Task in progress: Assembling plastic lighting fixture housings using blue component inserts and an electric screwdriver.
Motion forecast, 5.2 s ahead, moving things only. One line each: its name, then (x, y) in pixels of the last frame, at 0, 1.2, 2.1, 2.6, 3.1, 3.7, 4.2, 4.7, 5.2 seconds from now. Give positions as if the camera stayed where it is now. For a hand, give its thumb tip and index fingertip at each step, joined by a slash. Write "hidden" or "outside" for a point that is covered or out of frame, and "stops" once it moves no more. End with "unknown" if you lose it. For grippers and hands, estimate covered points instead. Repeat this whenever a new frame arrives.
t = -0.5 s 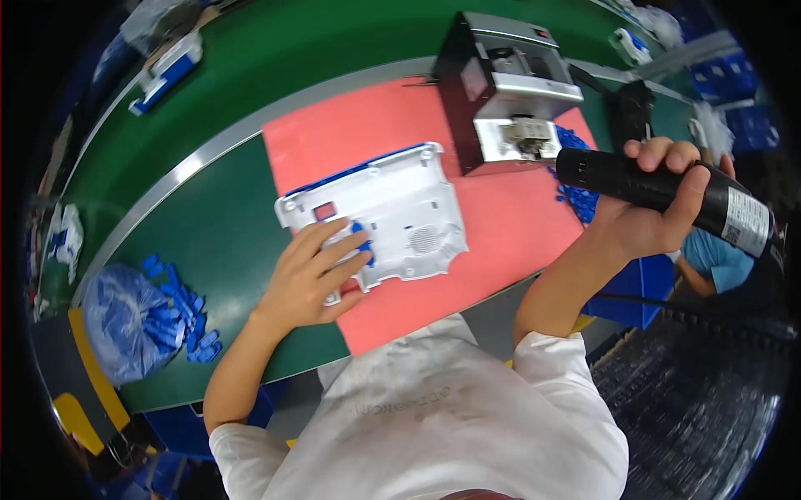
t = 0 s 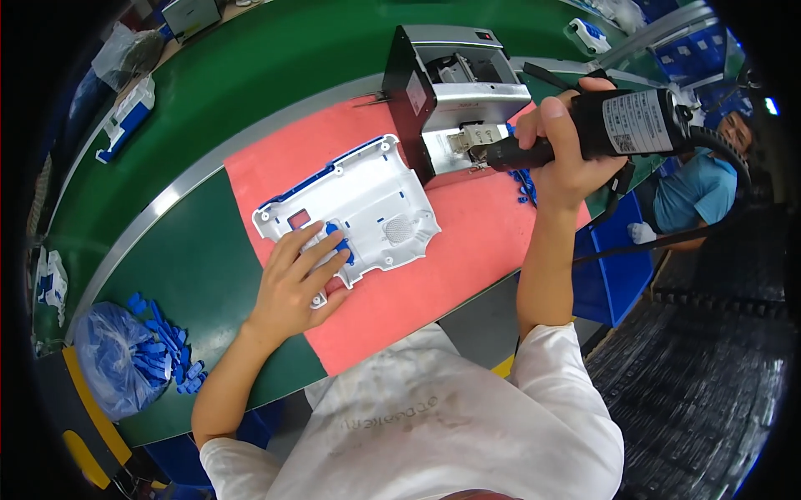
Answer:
black electric screwdriver: (588, 131) (379, 163) (350, 133) (342, 146) (595, 136) (619, 142) (580, 146) (413, 185) (406, 186)
left hand: (339, 290)/(343, 257) (357, 288)/(356, 250) (354, 286)/(349, 253) (353, 285)/(350, 252) (350, 280)/(352, 240) (342, 284)/(344, 242) (342, 283)/(343, 242) (351, 284)/(348, 245) (352, 283)/(349, 244)
right hand: (545, 98)/(578, 77) (318, 167)/(335, 102) (287, 177)/(286, 118) (287, 189)/(281, 146) (583, 109)/(634, 58) (593, 103)/(627, 85) (548, 134)/(580, 76) (351, 194)/(382, 121) (346, 198)/(375, 129)

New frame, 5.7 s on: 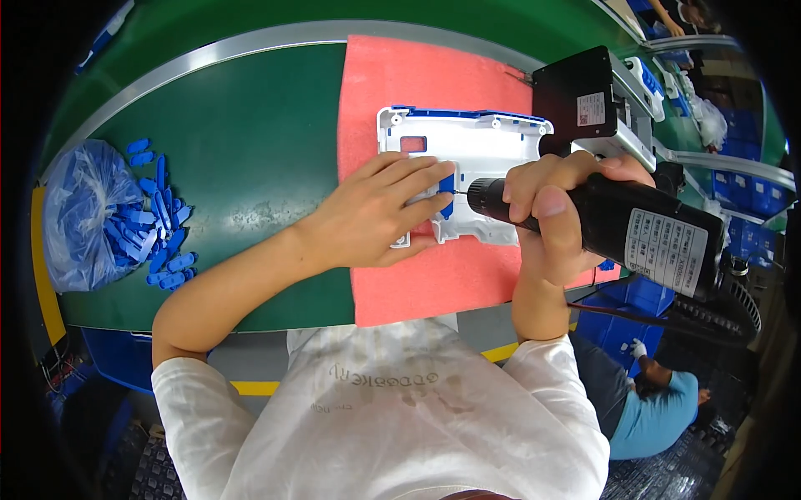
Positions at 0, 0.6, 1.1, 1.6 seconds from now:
black electric screwdriver: (603, 219) (607, 222) (700, 240) (670, 257)
left hand: (421, 239)/(444, 200) (418, 237)/(445, 199) (412, 235)/(438, 202) (418, 243)/(449, 176)
right hand: (539, 188)/(610, 154) (531, 178)/(597, 158) (697, 208)/(723, 210) (660, 241)/(709, 201)

